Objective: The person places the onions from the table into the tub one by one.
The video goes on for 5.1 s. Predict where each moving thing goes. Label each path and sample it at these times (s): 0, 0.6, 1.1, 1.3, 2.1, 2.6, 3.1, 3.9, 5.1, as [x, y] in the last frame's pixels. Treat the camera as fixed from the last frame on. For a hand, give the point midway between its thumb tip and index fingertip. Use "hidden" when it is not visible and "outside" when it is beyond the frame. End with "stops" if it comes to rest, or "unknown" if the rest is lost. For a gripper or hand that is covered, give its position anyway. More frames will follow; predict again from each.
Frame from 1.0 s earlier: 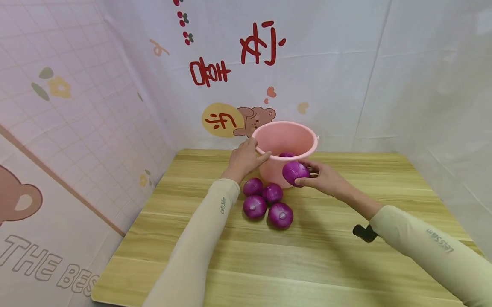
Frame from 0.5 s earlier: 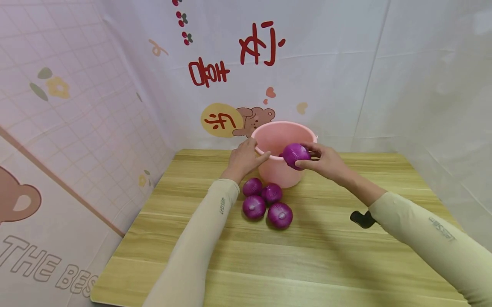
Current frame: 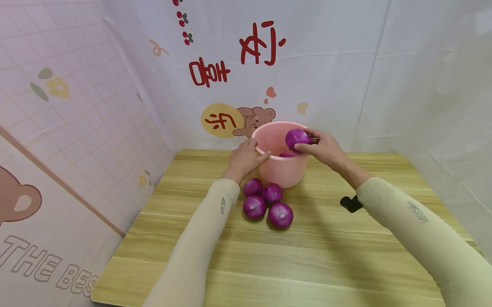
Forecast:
purple onion: [298, 140] [293, 134] [284, 154] [284, 154] hidden hidden hidden hidden hidden
left hand: [265, 150] [265, 150] [265, 150] [265, 150] [259, 146] [249, 155] [249, 166] [250, 177] [254, 186]
right hand: [299, 137] [295, 131] [296, 132] [295, 133] [304, 143] [307, 146] stops

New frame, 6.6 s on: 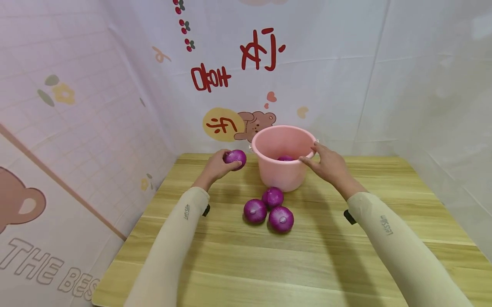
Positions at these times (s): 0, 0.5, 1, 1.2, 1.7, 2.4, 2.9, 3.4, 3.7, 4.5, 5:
purple onion: [235, 159] [244, 140] [261, 136] [268, 136] [276, 139] [277, 152] stops
left hand: [237, 158] [245, 139] [263, 133] [270, 134] [280, 136] [279, 136] [268, 139] [254, 146] [248, 159] [249, 198] [255, 210]

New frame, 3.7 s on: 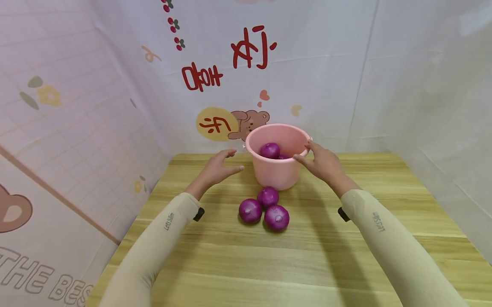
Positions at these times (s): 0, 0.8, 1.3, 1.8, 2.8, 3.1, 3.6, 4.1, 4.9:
purple onion: [250, 211] [250, 211] [250, 211] [251, 211] [248, 205] [246, 196] [241, 171] [246, 144] [270, 134]
left hand: [240, 159] [243, 198] [249, 210] [251, 212] [250, 206] [247, 197] [242, 172] [247, 144] [272, 132]

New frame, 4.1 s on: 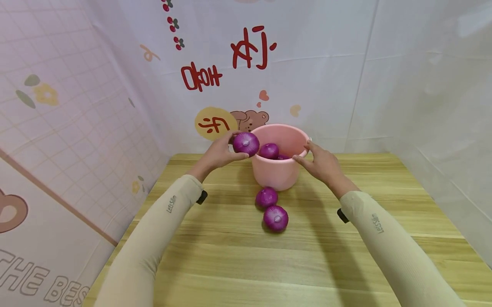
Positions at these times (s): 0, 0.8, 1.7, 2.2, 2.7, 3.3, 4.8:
purple onion: [245, 144] [270, 134] [284, 157] stops
left hand: [247, 145] [271, 132] [274, 133] [272, 134] [269, 141] [258, 166] [265, 198]

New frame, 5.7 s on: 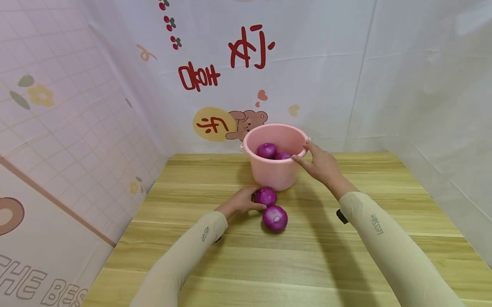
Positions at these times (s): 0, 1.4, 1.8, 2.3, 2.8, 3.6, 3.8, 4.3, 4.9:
purple onion: [266, 197] [254, 190] [253, 185] [256, 175] [260, 155] [265, 137] [264, 136] [269, 136] hidden
left hand: [267, 197] [254, 191] [253, 187] [256, 175] [259, 157] [265, 138] [265, 136] [270, 135] [270, 135]

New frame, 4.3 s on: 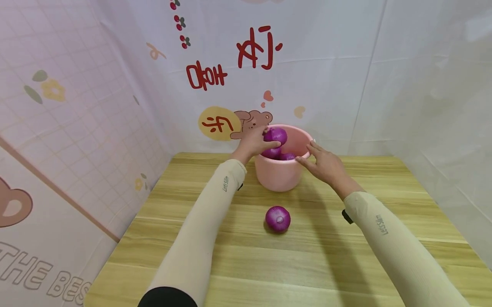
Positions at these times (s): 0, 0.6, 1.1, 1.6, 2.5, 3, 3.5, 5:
purple onion: [278, 219] [278, 219] [278, 219] [278, 219] [278, 219] [278, 219] [278, 219] [278, 207]
left hand: [276, 135] [275, 135] [273, 138] [274, 148] [268, 193] [273, 210] [279, 217] [280, 207]

